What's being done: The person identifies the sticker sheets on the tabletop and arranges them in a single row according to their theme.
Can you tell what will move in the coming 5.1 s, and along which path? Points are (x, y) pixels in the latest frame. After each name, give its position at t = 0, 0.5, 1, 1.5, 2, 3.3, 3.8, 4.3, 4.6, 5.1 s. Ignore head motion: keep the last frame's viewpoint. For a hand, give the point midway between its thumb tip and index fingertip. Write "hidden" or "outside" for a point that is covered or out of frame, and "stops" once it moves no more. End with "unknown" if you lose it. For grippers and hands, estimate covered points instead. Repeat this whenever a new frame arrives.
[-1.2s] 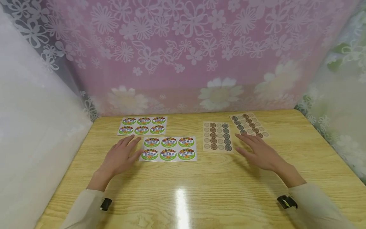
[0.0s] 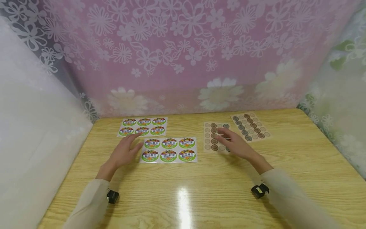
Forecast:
left hand: (146, 138) (149, 137) (149, 138) (151, 139) (153, 140) (152, 141) stops
right hand: (220, 133) (207, 134) (199, 135) (196, 138) (196, 139) (194, 142) stops

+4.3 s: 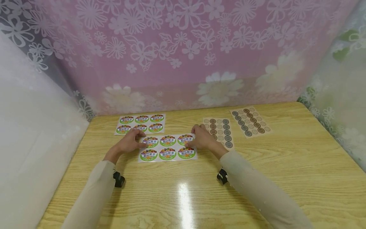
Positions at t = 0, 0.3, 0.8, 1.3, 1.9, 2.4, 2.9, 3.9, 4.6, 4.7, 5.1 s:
white sheet of colorful oval fruit stickers: (168, 148) (168, 148) (167, 148) (168, 149) (167, 152) (164, 154) (156, 156) (124, 163) (108, 170) stops
left hand: (151, 141) (150, 141) (151, 141) (151, 142) (147, 141) (144, 143) (136, 145) (104, 150) (93, 157) stops
right hand: (192, 139) (192, 139) (192, 138) (191, 137) (192, 137) (190, 138) (182, 141) (150, 147) (134, 155) stops

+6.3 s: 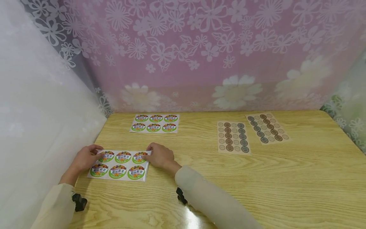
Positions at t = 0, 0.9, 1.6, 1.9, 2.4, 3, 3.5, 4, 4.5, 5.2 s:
left hand: (108, 152) (109, 151) (106, 151) (105, 149) (113, 142) (119, 128) (132, 124) (137, 120) (140, 117) (144, 117)
right hand: (149, 154) (150, 154) (150, 153) (151, 152) (157, 144) (177, 124) (183, 117) (181, 117) (178, 117) (177, 119)

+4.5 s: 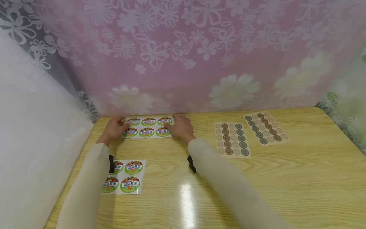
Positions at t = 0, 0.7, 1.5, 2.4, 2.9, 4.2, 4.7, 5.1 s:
white sheet of colorful oval fruit stickers: (148, 127) (148, 128) (148, 130) (149, 131) (149, 131) (152, 132) (156, 138) (165, 147)
left hand: (131, 121) (135, 121) (136, 126) (136, 126) (135, 126) (136, 123) (139, 127) (146, 134)
right hand: (172, 119) (171, 121) (171, 124) (171, 124) (171, 124) (174, 120) (178, 124) (187, 132)

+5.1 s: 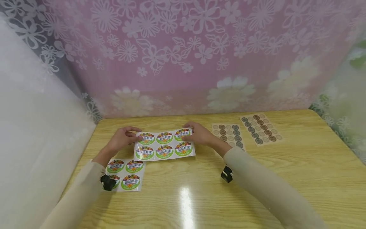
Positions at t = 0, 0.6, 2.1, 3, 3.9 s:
white sheet of colorful oval fruit stickers: (165, 145) (172, 159) (176, 172) stops
left hand: (146, 134) (150, 147) (156, 160) (156, 161) (155, 156)
right hand: (186, 132) (195, 145) (202, 160) stops

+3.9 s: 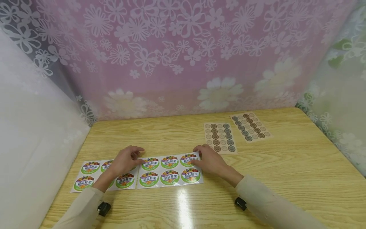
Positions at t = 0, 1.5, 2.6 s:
left hand: (148, 155) (171, 146) (198, 134)
right hand: (196, 156) (220, 144) (238, 130)

